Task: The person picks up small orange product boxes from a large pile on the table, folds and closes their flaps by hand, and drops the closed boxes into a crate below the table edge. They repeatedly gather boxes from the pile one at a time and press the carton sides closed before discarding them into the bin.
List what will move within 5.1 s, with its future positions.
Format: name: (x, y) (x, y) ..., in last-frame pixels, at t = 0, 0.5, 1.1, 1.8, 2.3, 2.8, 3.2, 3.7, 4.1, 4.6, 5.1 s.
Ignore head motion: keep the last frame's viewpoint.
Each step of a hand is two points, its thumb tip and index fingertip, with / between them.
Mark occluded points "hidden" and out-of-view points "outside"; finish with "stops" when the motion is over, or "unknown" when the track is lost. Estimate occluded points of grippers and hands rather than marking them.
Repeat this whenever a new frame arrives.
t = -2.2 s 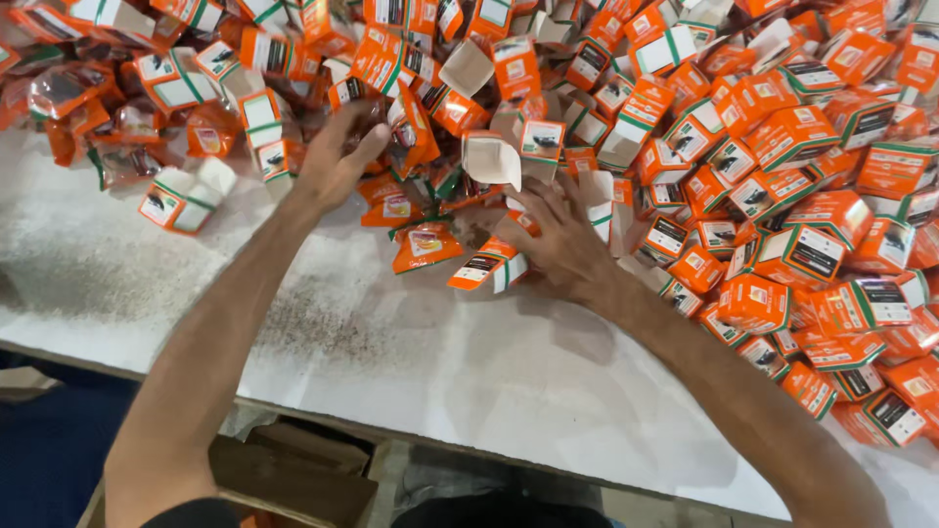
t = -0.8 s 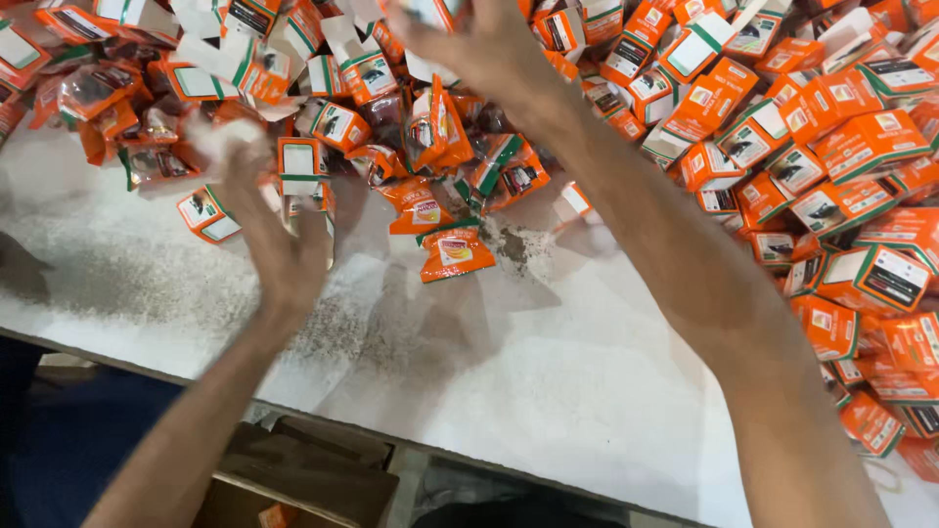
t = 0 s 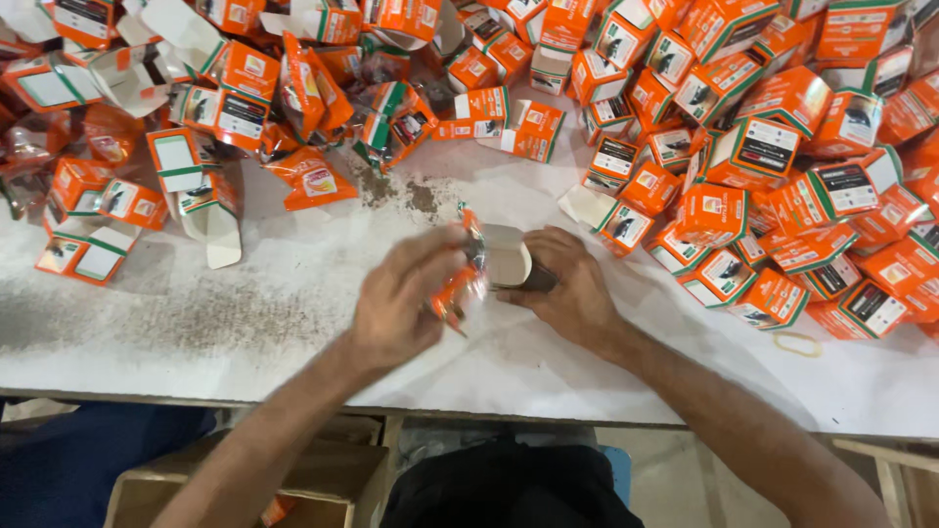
small orange carton: (508, 261) (525, 272) (501, 258) (508, 266) (510, 272) (681, 134) (659, 132) stops
small orange carton: (613, 221) (613, 221) (613, 221) (613, 221) (613, 221) (550, 190) (537, 236) (509, 263) (532, 276) (514, 266) (496, 259)
orange plastic packet: (461, 276) (502, 270) (497, 254) hidden hidden hidden hidden hidden hidden hidden hidden
orange plastic packet: (402, 125) (402, 125) (402, 125) (402, 125) (402, 125) (402, 125) (406, 115) (429, 201) (516, 283) (513, 261) hidden
left hand: (451, 290)/(459, 258) (497, 302)/(516, 263) (505, 249)/(501, 239) (504, 264)/(513, 240) (507, 301)/(506, 282) (552, 227)/(541, 159) (441, 189)/(454, 143) (404, 229)/(416, 189) (498, 291)/(499, 271) (501, 263)/(491, 235) (496, 266)/(500, 247)
right hand: (508, 299)/(518, 255) (510, 300)/(508, 249) (503, 298)/(522, 234) (512, 298)/(526, 258) (512, 300)/(536, 258) (587, 224)/(664, 172) (526, 271)/(546, 219) (508, 298)/(532, 243) (518, 298)/(526, 252) (517, 298)/(523, 249) (515, 295)/(505, 244)

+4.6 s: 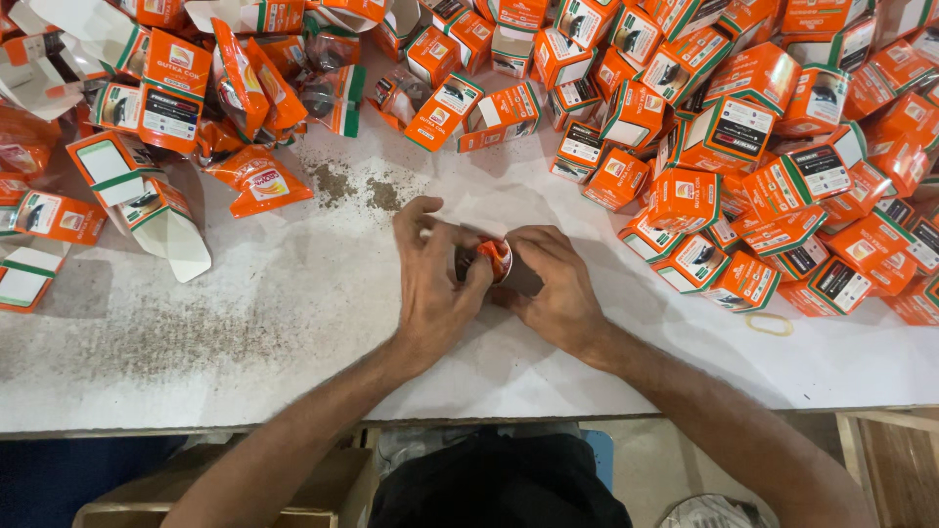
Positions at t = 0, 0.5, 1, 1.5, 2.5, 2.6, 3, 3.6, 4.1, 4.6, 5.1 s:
small orange carton: (491, 263) (473, 256) (491, 263) (493, 267) (586, 224) stops
small orange carton: (500, 116) (500, 116) (500, 116) (500, 116) (524, 236) (477, 263) (482, 261) (492, 269) (477, 247) (474, 256) (476, 254)
orange plastic packet: (396, 97) (396, 97) (396, 97) (396, 97) (408, 89) (409, 88) (388, 151) (480, 260) (476, 246) hidden hidden
left hand: (478, 261)/(466, 232) (473, 264)/(475, 244) (478, 278)/(488, 244) (474, 292)/(474, 282) (433, 112)/(435, 114) (408, 95)/(405, 49) (404, 188)/(379, 174) (487, 284)/(474, 249) (475, 243)/(467, 228) (466, 243)/(463, 242) (472, 278)/(474, 255)
right hand: (498, 295)/(500, 244) (495, 292)/(480, 241) (498, 292)/(503, 257) (495, 292)/(515, 242) (495, 259)/(532, 201) (469, 293)/(488, 234) (481, 298)/(488, 251) (485, 296)/(492, 247) (486, 288)/(501, 220) (477, 285)/(484, 243) (484, 283)/(513, 236)

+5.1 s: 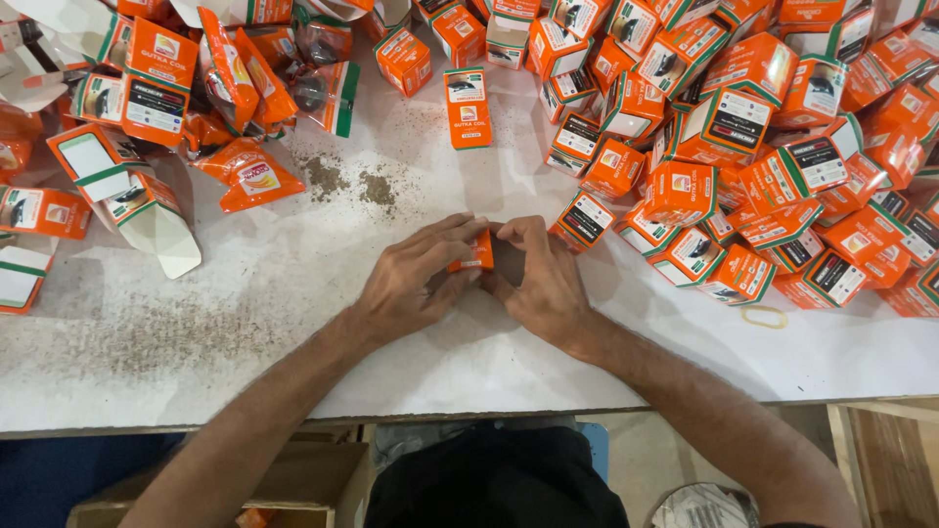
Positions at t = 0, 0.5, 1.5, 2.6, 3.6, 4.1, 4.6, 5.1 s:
small orange carton: (467, 107) (467, 107) (482, 243) (500, 248) (486, 249) (477, 244) (478, 256) hidden
orange plastic packet: (327, 97) (327, 97) (316, 84) (489, 241) hidden hidden hidden hidden
left hand: (469, 275)/(470, 252) (460, 281)/(459, 259) (332, 144)/(349, 96) (485, 238)/(476, 219) (475, 239)/(483, 213) (480, 267)/(479, 245) (455, 285)/(470, 267) (300, 133)/(193, 78)
right hand: (480, 280)/(509, 232) (483, 280)/(485, 225) (475, 280)/(487, 217) (487, 279)/(492, 227) (495, 275)/(498, 239) (492, 273)/(516, 231) (499, 273)/(499, 217) (474, 239)/(503, 181)

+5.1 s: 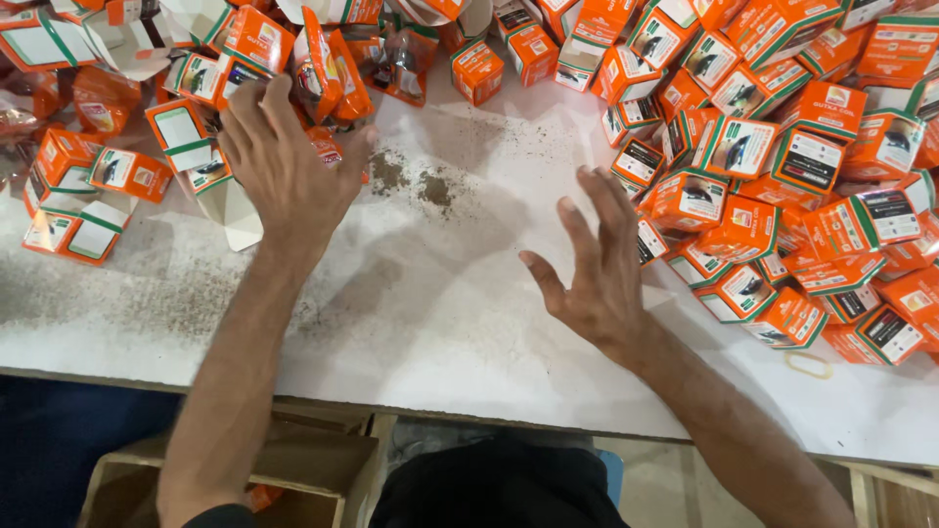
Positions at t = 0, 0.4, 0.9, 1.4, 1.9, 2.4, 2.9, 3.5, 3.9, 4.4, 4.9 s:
small orange carton: hidden hidden (535, 271) (550, 235) (506, 260) (514, 248) (515, 249) (513, 249) (498, 241) (500, 246) (508, 248)
orange plastic packet: (323, 150) (323, 150) (323, 150) (323, 150) (396, 218) (522, 258) (522, 252) (524, 253) (506, 247) hidden hidden
right hand: (524, 252)/(568, 201) (516, 273)/(534, 215) (584, 211)/(552, 195) (540, 254)/(563, 193) (509, 289)/(520, 234) (522, 284)/(530, 231) (518, 290)/(526, 224) (513, 285)/(526, 222) (509, 281)/(534, 220) (515, 279)/(516, 244) (521, 274)/(544, 226)

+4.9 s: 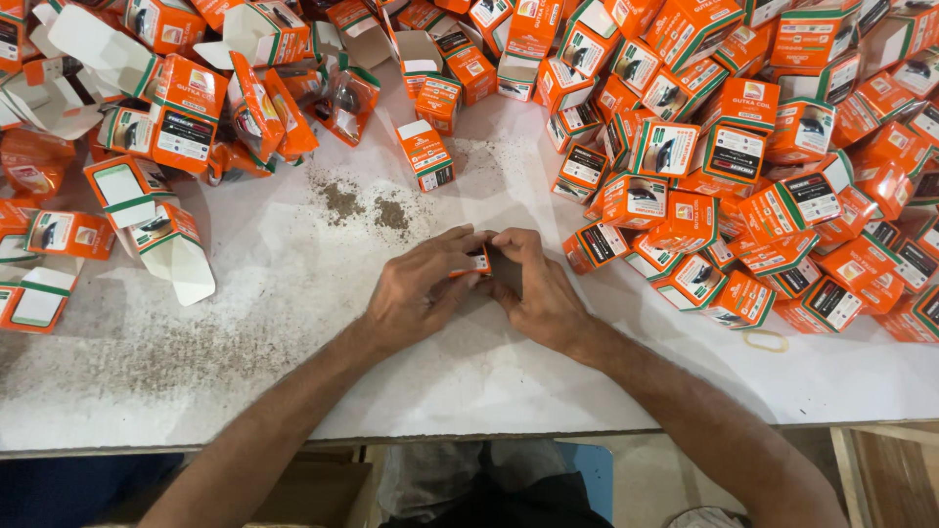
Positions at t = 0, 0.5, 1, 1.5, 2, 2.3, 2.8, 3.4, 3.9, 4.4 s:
small orange carton: (472, 261) (578, 144) (593, 134) (593, 134) (593, 134) (593, 134) (593, 134) (593, 134) (593, 134) hidden
small orange carton: (425, 155) (430, 160) (481, 219) (479, 235) (488, 232) (474, 226) (472, 230) (478, 232) (474, 230) (616, 98)
small orange carton: (437, 103) (437, 103) (437, 103) (437, 103) (437, 103) (437, 103) (437, 103) (437, 103) (437, 103) (472, 141)
orange plastic packet: (349, 104) (349, 104) (340, 96) (430, 208) (474, 224) (469, 223) hidden hidden hidden hidden
left hand: (474, 280)/(478, 263) (447, 214)/(437, 152) (384, 148)/(384, 93) (422, 220)/(411, 214) (483, 245)/(483, 223) (472, 222)/(468, 204) (452, 220)/(464, 220) (477, 257)/(482, 229) (455, 253)/(463, 225) (480, 176)/(466, 139)
right hand: (487, 286)/(503, 238) (515, 221)/(563, 168) (478, 246)/(488, 201) (478, 264)/(489, 216) (486, 266)/(491, 213) (480, 266)/(498, 207) (487, 262)/(481, 217) (489, 260)/(506, 220) (492, 258)/(496, 198) (491, 235)/(511, 165)

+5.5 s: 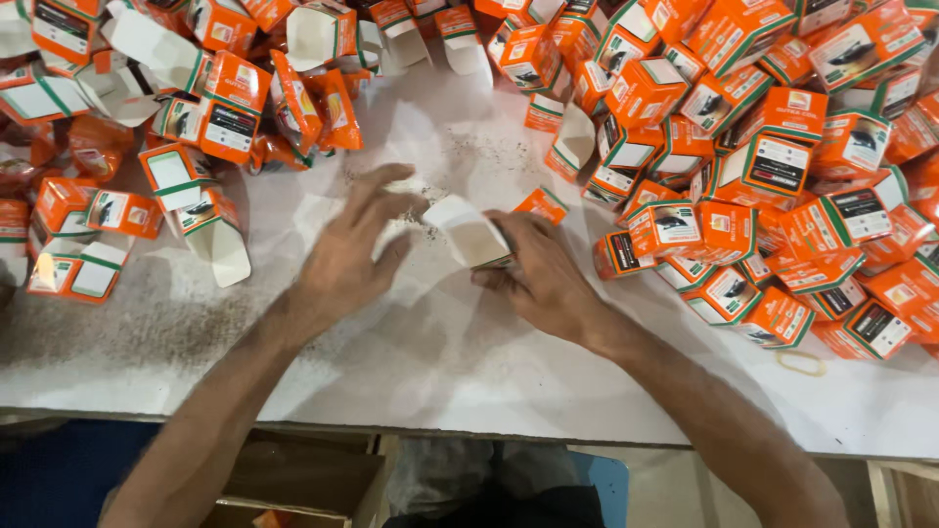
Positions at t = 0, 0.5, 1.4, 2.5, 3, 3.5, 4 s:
small orange carton: (474, 236) (487, 251) (509, 271) (488, 270) (492, 263) (491, 267) (501, 272)
orange plastic packet: hidden (431, 179) (493, 278) hidden hidden hidden hidden
left hand: (406, 234)/(405, 206) (390, 211)/(409, 150) (482, 290)/(494, 269) (474, 254)/(470, 242) (474, 258)/(485, 234) (485, 288)/(491, 272) (473, 302)/(473, 262)
right hand: (477, 283)/(487, 216) (485, 292)/(492, 230) (499, 293)/(501, 248) (501, 295)/(490, 244) (502, 302)/(495, 253) (500, 299)/(520, 245) (523, 282)/(503, 228)

